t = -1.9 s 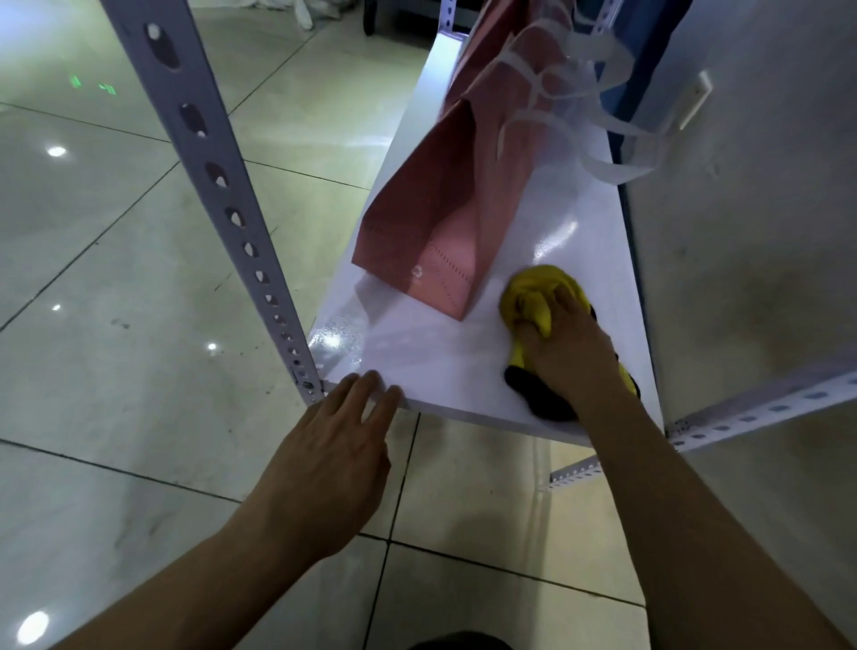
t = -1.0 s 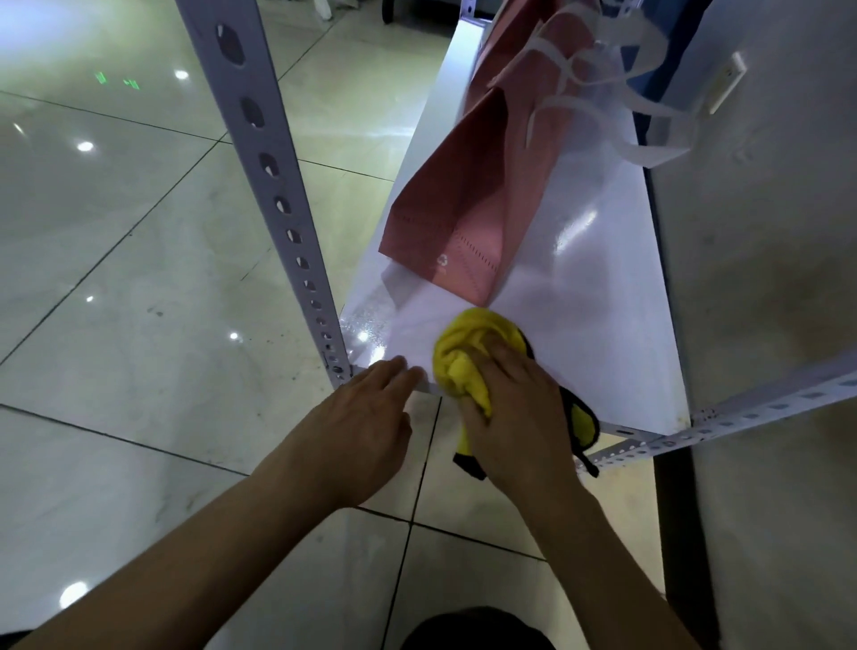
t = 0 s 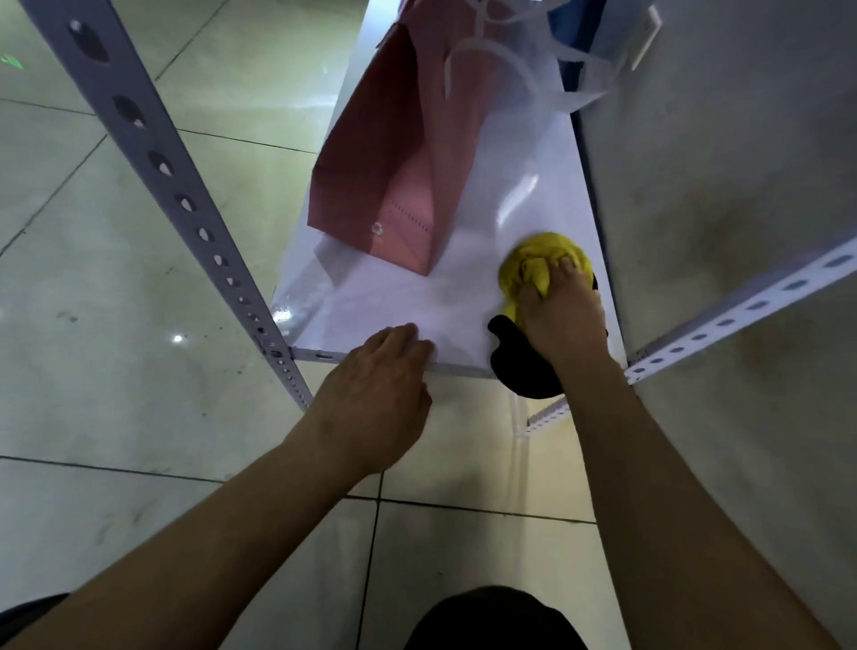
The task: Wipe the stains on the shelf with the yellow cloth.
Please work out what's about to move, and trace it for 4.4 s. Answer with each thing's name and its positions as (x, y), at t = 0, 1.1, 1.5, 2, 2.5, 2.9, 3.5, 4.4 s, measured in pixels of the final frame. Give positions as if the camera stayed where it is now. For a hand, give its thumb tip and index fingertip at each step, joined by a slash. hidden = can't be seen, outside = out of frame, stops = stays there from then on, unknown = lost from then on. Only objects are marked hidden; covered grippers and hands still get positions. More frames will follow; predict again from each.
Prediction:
yellow cloth with black trim: (542, 295) (509, 325) (459, 385) outside hidden hidden hidden hidden
left hand: (422, 382)/(430, 343) (440, 379)/(434, 331) (449, 407)/(473, 398) unknown
right hand: (533, 285)/(552, 269) (485, 332)/(513, 296) (449, 393)/(460, 348) unknown

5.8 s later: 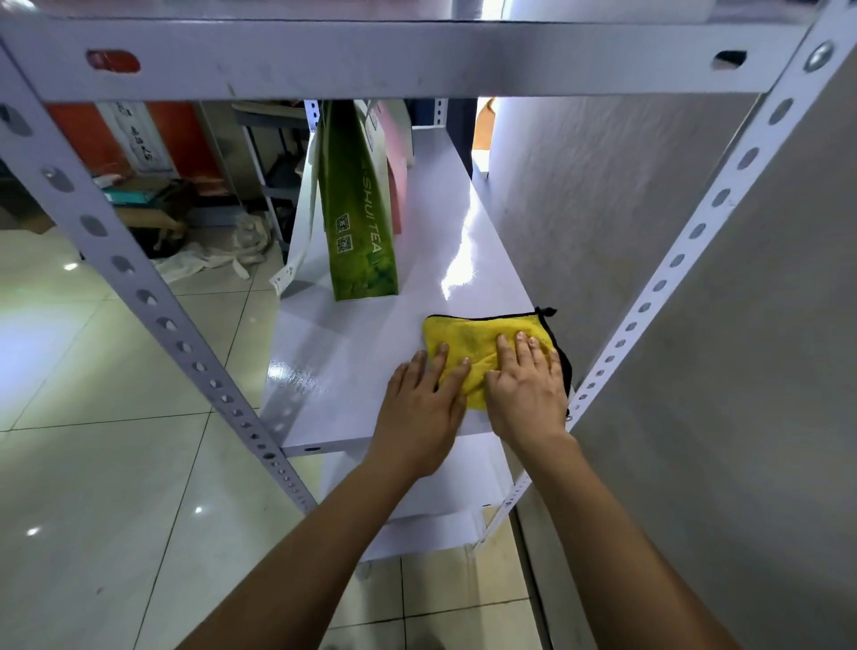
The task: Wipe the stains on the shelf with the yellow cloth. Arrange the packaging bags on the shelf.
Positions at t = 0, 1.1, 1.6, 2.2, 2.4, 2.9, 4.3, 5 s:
yellow cloth with black trim: (490, 354) (458, 379) stops
left hand: (461, 394)/(463, 356) (380, 442)/(393, 407) (126, 552)/(158, 508) outside outside outside/(4, 201) (239, 84)/(253, 87) (252, 127)/(261, 132)
right hand: (497, 366)/(509, 330) (441, 420)/(441, 400) (226, 524)/(229, 491) (31, 394)/(35, 367) (19, 319)/(24, 298) (51, 206)/(52, 194) (256, 101)/(264, 96) (242, 142)/(252, 142)

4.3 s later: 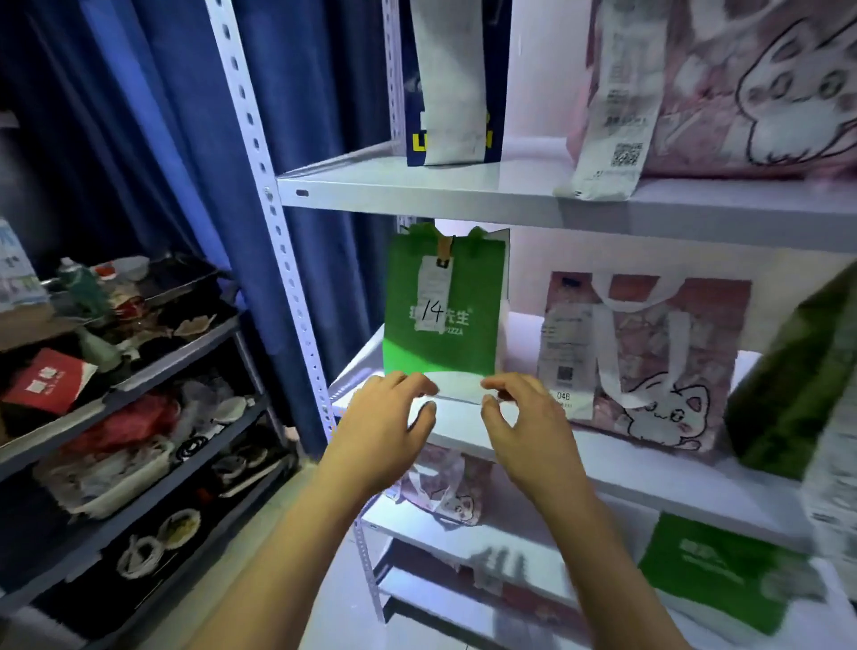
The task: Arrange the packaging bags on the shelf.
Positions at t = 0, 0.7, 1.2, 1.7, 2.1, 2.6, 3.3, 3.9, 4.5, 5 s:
pink cat bag with long barcode receipt: (442, 485) (442, 485) (442, 485) (442, 485) (442, 485) (442, 485) (448, 474) (449, 585) (492, 495) (522, 288)
left hand: (431, 399)/(436, 388) (476, 443)/(489, 436) (507, 416)/(519, 407) (408, 473)/(420, 466) (359, 522)/(370, 517) (359, 528)/(370, 510) (379, 478)/(386, 464) (363, 550)/(372, 536) (340, 452)/(353, 436) (340, 242)/(348, 220)
right hand: (490, 398)/(481, 384) (532, 469)/(536, 454) (579, 440)/(578, 425) (522, 481)/(518, 476) (471, 532)/(468, 524) (450, 539)/(450, 530) (481, 507)/(485, 493) (514, 596)/(516, 584) (606, 537)/(586, 536) (683, 268)/(658, 272)

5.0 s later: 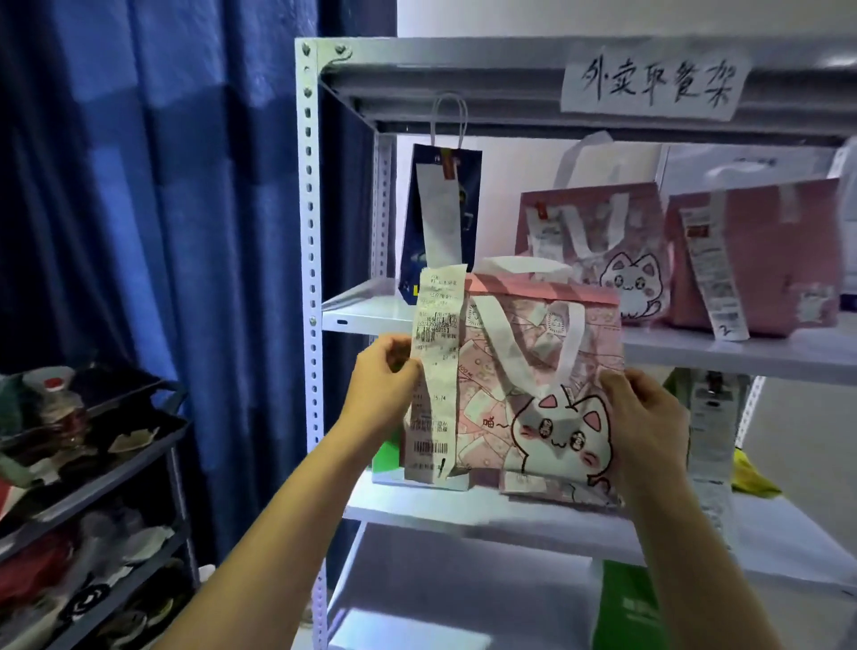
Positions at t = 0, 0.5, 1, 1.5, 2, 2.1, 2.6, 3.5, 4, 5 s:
pink cat bag with long barcode receipt: (525, 386) (547, 279) (556, 269) (553, 253) (560, 251) (539, 245) (435, 232) (416, 264) stops
blue paper bag with white handles: (441, 221) (441, 221) (444, 227) (403, 220) (317, 320) (308, 353) (330, 474) (367, 501) (413, 571) (395, 518)
left hand: (416, 359)/(424, 347) (417, 243)/(415, 241) (421, 224)/(418, 224) (367, 202)/(369, 206) (268, 299)/(272, 304) (258, 336)/(264, 339) (291, 446)/(296, 451) (338, 474)/(337, 483) (382, 546)/(383, 550) (359, 508)/(370, 522)
right hand: (605, 374)/(594, 376) (621, 259)/(615, 267) (622, 253)/(620, 259) (641, 243)/(636, 240) (637, 244)/(626, 247) (609, 237)/(600, 235) (491, 224)/(484, 224) (464, 262)/(494, 248) (447, 563)/(448, 546) (444, 471)/(441, 470)

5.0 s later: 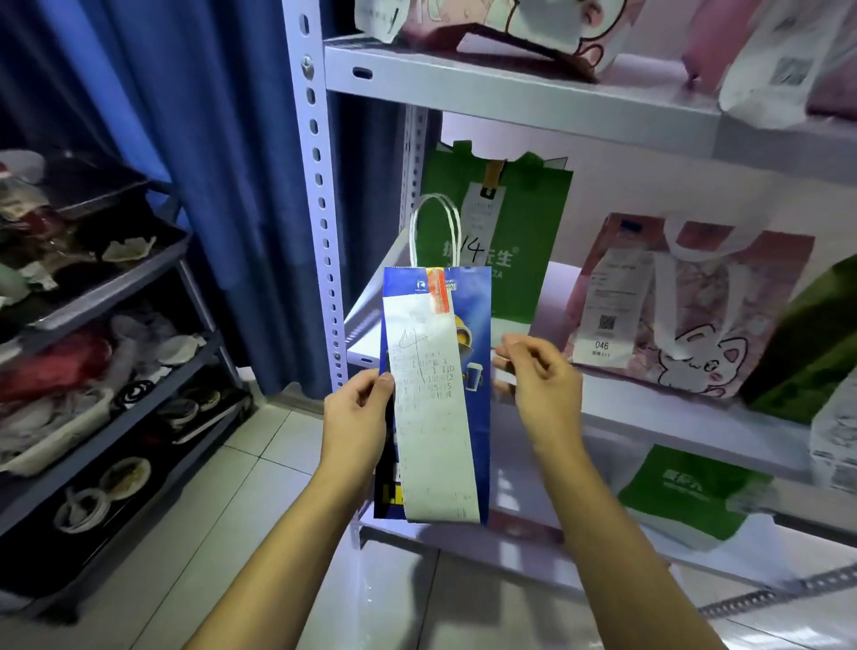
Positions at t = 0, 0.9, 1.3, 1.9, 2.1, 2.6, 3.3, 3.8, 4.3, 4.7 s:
blue paper bag with white handles: (435, 394) (376, 392) (384, 367) (441, 266) (442, 253) stops
green pizza bag marked 14: (493, 241) (518, 294) (587, 368) (640, 389) (642, 388) (613, 367) (613, 375) (590, 357) (610, 359) (631, 357)
pink cat bag with receipt 046: (683, 308) (683, 308) (683, 308) (683, 308) (683, 308) (683, 308) (683, 308) (683, 308) (765, 319) (782, 321)
left hand: (388, 376)/(401, 395) (328, 367)/(344, 381) (336, 338)/(350, 352) (395, 253)/(407, 256) (403, 252)/(413, 249) (407, 280)/(391, 251) (517, 347)/(532, 355) (496, 337)/(515, 340) (518, 341)/(535, 344) (544, 338)/(557, 342)
right hand: (509, 341)/(504, 339) (567, 312)/(565, 316) (658, 393)/(663, 387) (716, 431)/(718, 421) (710, 432)/(711, 423) (677, 412)/(677, 407) (703, 405)/(672, 408) (777, 357)/(784, 355) (773, 357)/(764, 359) (800, 361)/(790, 361)

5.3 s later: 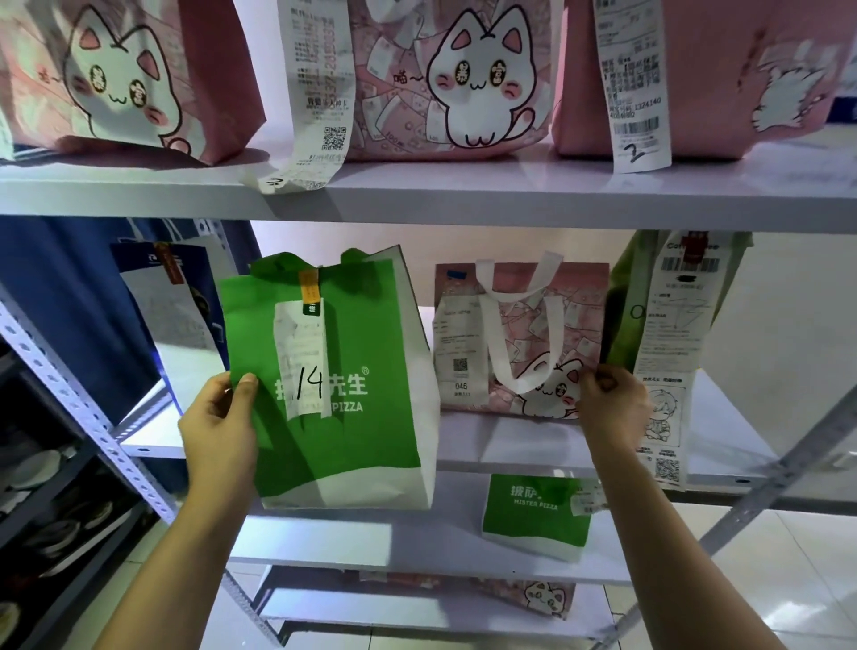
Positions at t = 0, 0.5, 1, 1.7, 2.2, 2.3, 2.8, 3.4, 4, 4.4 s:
green pizza bag marked 14: (335, 386) (324, 346) (361, 328) stops
olive green tea bag with long receipt: (669, 319) (669, 319) (669, 319) (687, 332) (764, 399) (763, 422) (657, 541) (478, 620) (406, 518) (420, 503)
left hand: (247, 375)/(258, 374) (255, 344)/(265, 347) (310, 331)/(316, 319) (319, 381)/(299, 350) (444, 420)/(465, 414) (489, 438)/(516, 435) (569, 534)/(591, 499) (440, 630)/(451, 596) (377, 545)/(382, 512) (397, 528)/(398, 490)
right hand: (588, 369)/(588, 371) (594, 374)/(591, 383) (704, 350)/(715, 350) (719, 339)/(721, 336) (808, 411)/(811, 417) (813, 434)/(813, 439) (710, 549)/(704, 550) (516, 619)/(509, 616) (436, 505)/(431, 500) (438, 511)/(433, 497)

